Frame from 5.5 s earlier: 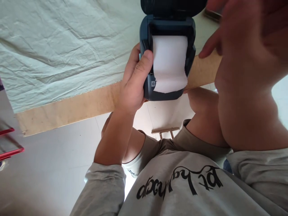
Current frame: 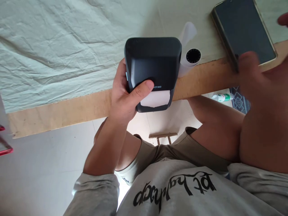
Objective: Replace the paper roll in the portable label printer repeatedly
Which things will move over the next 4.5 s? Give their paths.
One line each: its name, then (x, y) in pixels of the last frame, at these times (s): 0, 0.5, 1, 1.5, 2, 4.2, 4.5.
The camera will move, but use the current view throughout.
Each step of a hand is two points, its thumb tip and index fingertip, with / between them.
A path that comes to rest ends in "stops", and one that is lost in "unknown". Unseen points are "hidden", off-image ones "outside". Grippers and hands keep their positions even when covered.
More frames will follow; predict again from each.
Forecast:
dark portable label printer: (152, 72) (152, 72) (152, 73) (153, 73) (153, 71) (152, 64) (153, 63)
white paper roll with small core: hidden hidden hidden hidden hidden (231, 38) (215, 37)
left hand: (150, 86)/(143, 60) (151, 85)/(145, 60) (150, 87)/(144, 60) (144, 80)/(143, 56) (127, 67)/(141, 62) (131, 65)/(141, 52) (131, 63)/(143, 54)
right hand: (234, 66)/(268, 25) (260, 45)/(280, 18) (261, 46)/(278, 20) (227, 83)/(225, 73) (170, 102)/(178, 90) (209, 57)/(216, 32) (206, 61)/(220, 15)

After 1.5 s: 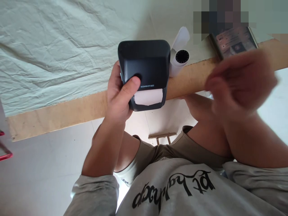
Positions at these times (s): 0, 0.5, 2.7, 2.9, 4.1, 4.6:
dark portable label printer: (144, 74) (144, 72) (143, 66) (143, 65) (143, 71) (144, 71)
white paper roll with small core: hidden hidden (212, 41) (199, 40) (196, 41) (196, 41)
white paper roll with wide black core: (179, 61) (179, 61) (179, 61) (179, 61) hidden (183, 70)
left hand: (135, 81)/(134, 59) (119, 69)/(132, 65) (122, 67)/(132, 56) (122, 66)/(134, 57) (124, 72)/(132, 57) (123, 74)/(133, 59)
right hand: (212, 82)/(210, 73) (161, 101)/(169, 89) (195, 58)/(201, 36) (194, 62)/(203, 20) unknown

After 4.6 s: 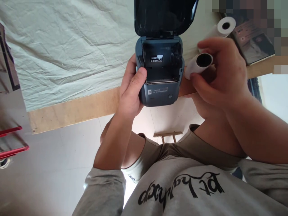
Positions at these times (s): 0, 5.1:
dark portable label printer: (160, 65) (158, 59)
right hand: (196, 79)/(198, 50) (174, 79)/(170, 30)

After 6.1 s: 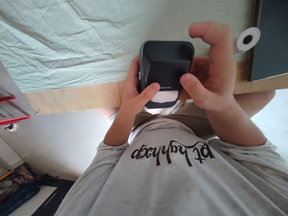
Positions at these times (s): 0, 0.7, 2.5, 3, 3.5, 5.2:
dark portable label printer: (165, 73) (166, 66) (165, 68) (165, 67) (165, 64) (165, 81)
white paper roll with small core: (246, 41) (246, 41) (246, 41) (246, 41) (246, 41) (180, 58)
white paper roll with wide black core: hidden hidden hidden (266, 2) (258, 22) (258, 22)
left hand: (150, 88)/(147, 53) (134, 61)/(155, 56) (147, 80)/(152, 48) (147, 80)/(151, 50) (148, 75)/(153, 49) (154, 75)/(158, 60)
right hand: (182, 81)/(187, 29) (175, 84)/(171, 33) unknown

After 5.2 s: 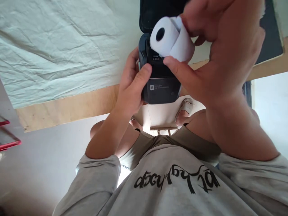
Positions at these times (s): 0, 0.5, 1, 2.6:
dark portable label printer: (160, 67) (154, 48) (161, 54) (158, 62)
white paper roll with small core: (172, 40) (160, 68) (164, 73) hidden
left hand: (148, 59)/(151, 46) (144, 67)/(145, 45) (158, 86)/(145, 46) (135, 72)/(138, 36)
right hand: (176, 52)/(182, 21) (163, 81)/(163, 69) unknown

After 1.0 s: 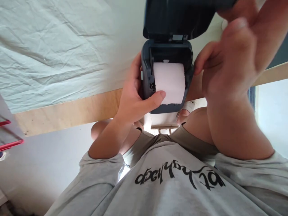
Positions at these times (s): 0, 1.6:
dark portable label printer: (168, 65) (165, 75)
left hand: (163, 97)/(149, 52) (140, 85)/(143, 46)

